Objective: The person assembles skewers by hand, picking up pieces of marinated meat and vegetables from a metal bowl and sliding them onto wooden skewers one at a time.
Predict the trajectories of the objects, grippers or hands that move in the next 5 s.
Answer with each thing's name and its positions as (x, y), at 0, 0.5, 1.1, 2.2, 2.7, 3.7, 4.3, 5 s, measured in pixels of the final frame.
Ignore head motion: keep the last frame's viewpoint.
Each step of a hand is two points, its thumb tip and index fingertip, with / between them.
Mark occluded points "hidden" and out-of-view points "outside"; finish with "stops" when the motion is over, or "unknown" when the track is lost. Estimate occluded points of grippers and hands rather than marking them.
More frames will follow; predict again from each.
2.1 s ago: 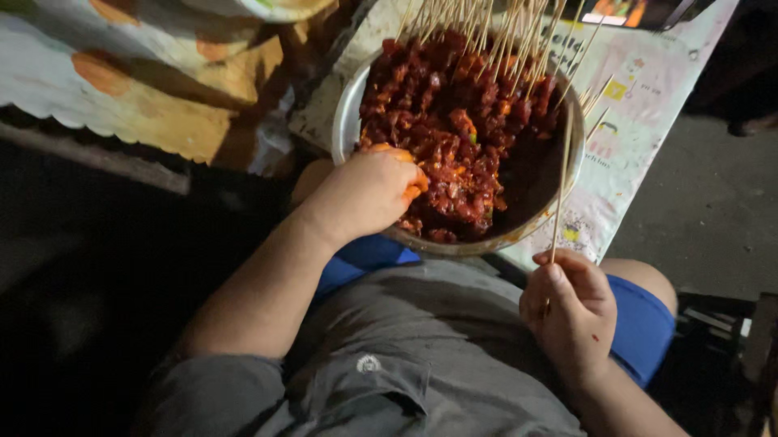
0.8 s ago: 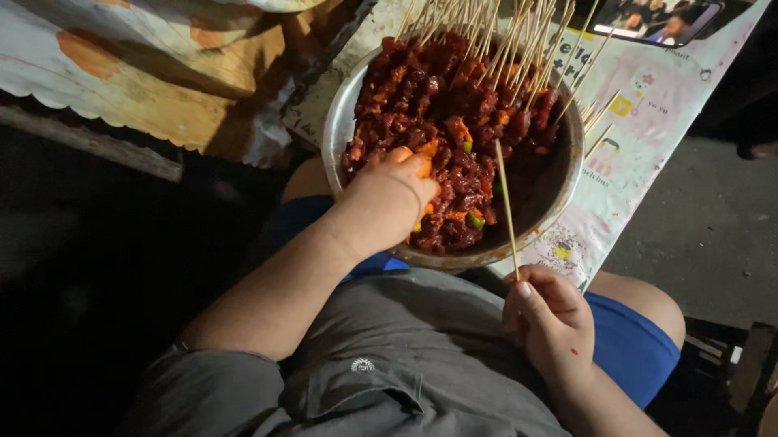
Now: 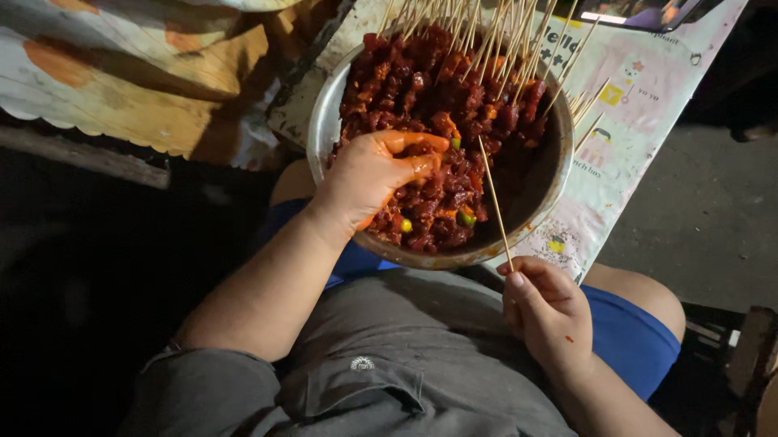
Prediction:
wooden skewer: (497, 211) (497, 212) (496, 202) (487, 217) (496, 215) (475, 226) stops
red marinated meat chunk: hidden hidden hidden (443, 149) (426, 133) (429, 142) (442, 169) (453, 172)
left hand: (436, 156)/(449, 143) (425, 137)/(434, 138) (422, 158)/(445, 132) (431, 147)/(444, 129) (443, 156)/(449, 141) (442, 153)/(450, 146) (457, 183)/(464, 179) (459, 187)/(469, 192)
right hand: (515, 276)/(503, 271) (516, 277)/(503, 272) (517, 272)/(505, 265) (507, 281)/(497, 277) (513, 281)/(503, 274) (499, 290)/(490, 288) (501, 290)/(493, 288) (505, 295)/(499, 288)

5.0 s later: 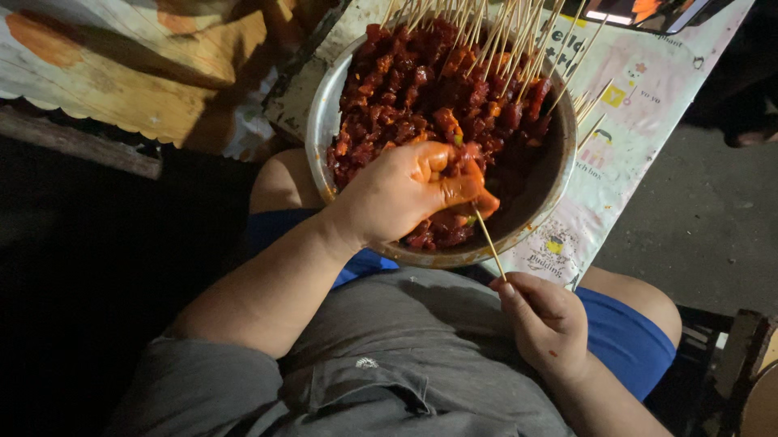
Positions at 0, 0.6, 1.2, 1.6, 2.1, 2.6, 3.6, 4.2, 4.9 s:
wooden skewer: (483, 223) (490, 221) (490, 223) (489, 223) (492, 223) (491, 218) (483, 220) (498, 200) (498, 197)
red marinated meat chunk: (468, 164) (474, 190) (476, 192) (475, 193) (481, 197) (479, 193) (465, 174) (500, 216) (499, 208)
left hand: (475, 179)/(482, 185) (441, 125)/(475, 133) (461, 151)/(489, 152) (460, 151)/(491, 158) (467, 161)/(500, 167) (473, 157)/(496, 159) (453, 142)/(484, 147) (499, 195)/(520, 199) (420, 160)/(414, 152)
right hand: (508, 291)/(502, 284) (511, 287)/(502, 283) (508, 288)/(502, 283) (507, 286)/(500, 280) (505, 285)/(504, 278) (505, 284)/(504, 277) (501, 286)/(497, 280) (506, 271)/(505, 267) (513, 270)/(504, 264)

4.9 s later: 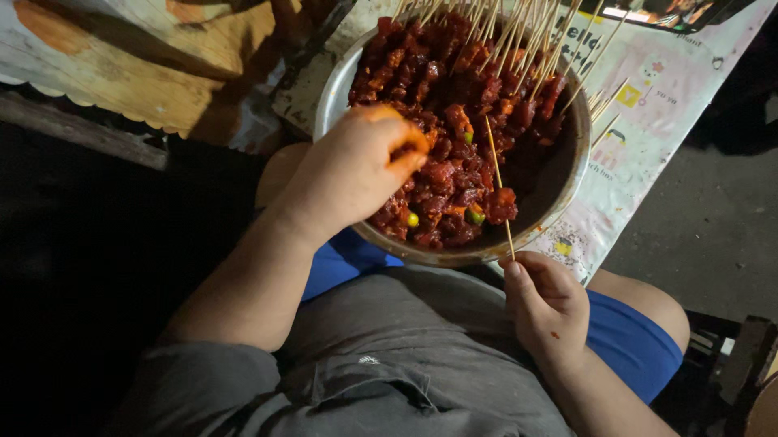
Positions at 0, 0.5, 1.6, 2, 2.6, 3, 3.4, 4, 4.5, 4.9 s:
wooden skewer: (501, 194) (499, 194) (467, 212) (473, 209) (488, 207) (485, 202) (472, 209) (481, 209) (483, 209) (494, 206)
red marinated meat chunk: (501, 205) (499, 207) (470, 224) (477, 220) (489, 222) (489, 220) (477, 226) (485, 224) (486, 223) (496, 221)
orange-red fatty meat piece: hidden hidden (410, 100) (430, 119) (443, 132) (454, 169) (417, 115) (441, 135) (433, 126) (453, 146)
left hand: (423, 156)/(418, 148) (397, 213)/(392, 208) (416, 111)/(428, 96) (435, 129)/(449, 114) (453, 144)/(469, 136) (463, 181)/(477, 164) (433, 114)/(450, 118) (458, 146)/(479, 153) (435, 122)/(466, 131) (464, 155)/(475, 147)
right hand: (514, 267)/(506, 261) (512, 270)/(504, 265) (495, 282)/(493, 275) (496, 281)/(493, 272) (503, 281)/(500, 272) (505, 281)/(502, 270) (501, 283)/(500, 275) (502, 280)/(502, 272) stops

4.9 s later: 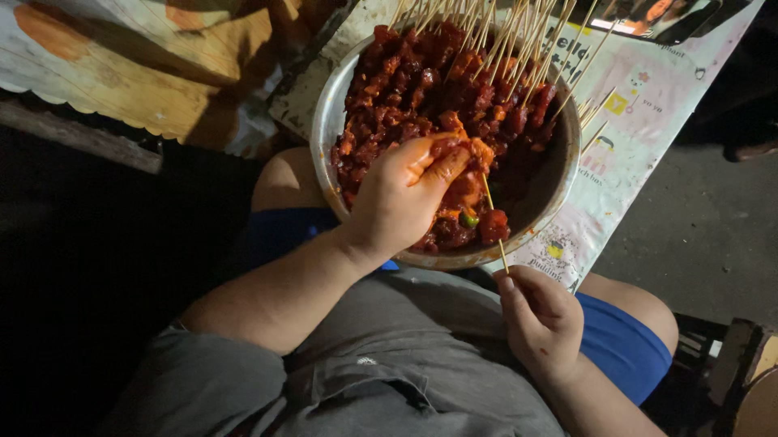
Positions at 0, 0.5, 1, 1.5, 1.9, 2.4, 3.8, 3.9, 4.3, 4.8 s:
wooden skewer: (492, 211) (498, 206) (476, 214) (475, 218) (484, 215) (477, 219) (502, 201) (498, 203) (496, 203) (487, 205)
red marinated meat chunk: (494, 226) (501, 222) (481, 232) (479, 235) (486, 230) (480, 235) (502, 217) (499, 218) (498, 220) (491, 224)
orange-red fatty meat piece: (452, 152) (441, 146) (444, 148) (458, 180) (464, 175) (461, 185) (497, 192) (494, 193) (492, 195) (484, 199)
left hand: (463, 161)/(473, 153) (460, 157)/(472, 146) (426, 114)/(459, 110) (454, 138)/(482, 144) (444, 136)/(483, 148) (440, 139)/(476, 161) (382, 184)/(391, 180) (388, 178)/(393, 177) (441, 158)/(441, 138) (445, 156)/(445, 135)

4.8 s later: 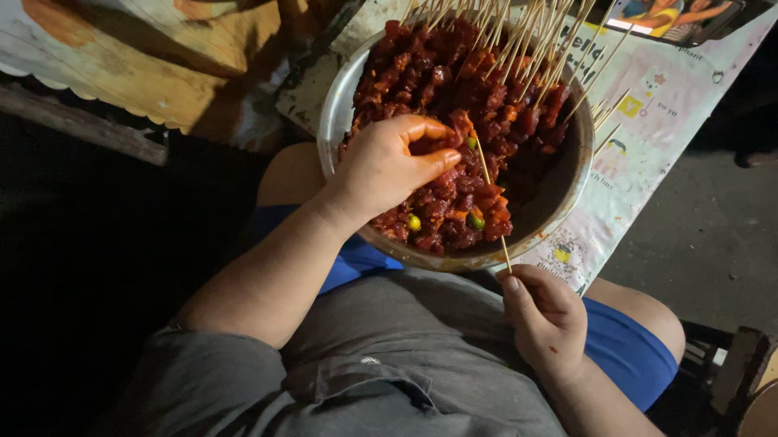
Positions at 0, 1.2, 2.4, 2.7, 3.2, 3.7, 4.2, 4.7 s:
wooden skewer: (494, 206) (512, 206) (500, 207) (494, 209) (482, 215) (485, 216) (485, 216) (491, 216)
red marinated meat chunk: (497, 226) (514, 221) (501, 223) (497, 224) (486, 229) (489, 232) (490, 237) (494, 237)
orange-red fatty meat piece: (491, 200) (509, 195) (495, 199) (491, 201) (477, 208) (480, 211) (482, 216) (486, 215)
dark red meat piece: hidden hidden (454, 126) (443, 125) (446, 142) (460, 156) (468, 170) (476, 172)
left hand: (454, 155)/(455, 135) (446, 174)/(445, 155) (454, 135)/(464, 129) (436, 109)/(455, 105) (443, 113)/(457, 110) (463, 136)/(471, 132) (461, 145)/(473, 149) (463, 143)/(474, 149)

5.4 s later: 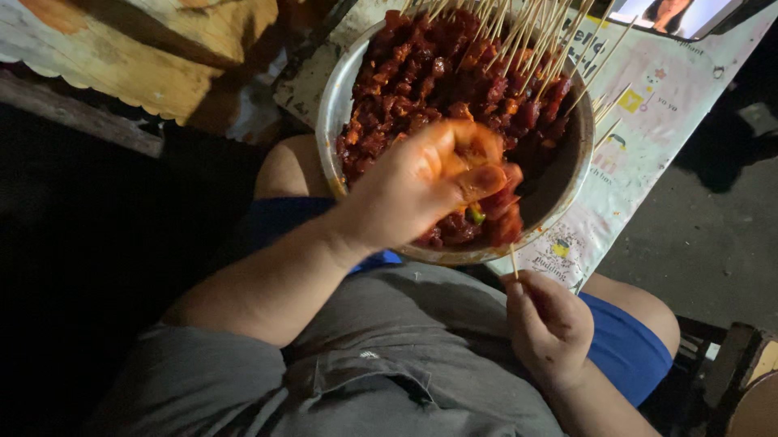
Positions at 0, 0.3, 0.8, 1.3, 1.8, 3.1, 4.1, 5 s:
wooden skewer: (506, 212) (507, 205) (507, 209) (513, 209) (515, 206) (482, 209) (485, 214) (493, 212)
red marinated meat chunk: (507, 231) (510, 223) (510, 227) (515, 225) (516, 223) (487, 228) (488, 235) (496, 232)
orange-red fatty meat piece: (501, 208) (505, 202) (505, 205) (510, 204) (512, 201) (479, 210) (483, 218) (490, 214)
dark red meat piece: (500, 186) (500, 175) (501, 178) (505, 176) (507, 175) (472, 186) (475, 198) (482, 195)
small marinated meat piece: hidden hidden hidden (397, 140) (406, 123) (446, 132) (467, 167) (472, 167)
left hand: (486, 184)/(495, 157) (420, 126)/(415, 111) (366, 203)/(359, 202) (419, 152)/(425, 148) (412, 133)/(418, 115) (436, 115)/(457, 122) (462, 155)/(481, 147) (455, 145)/(484, 147)

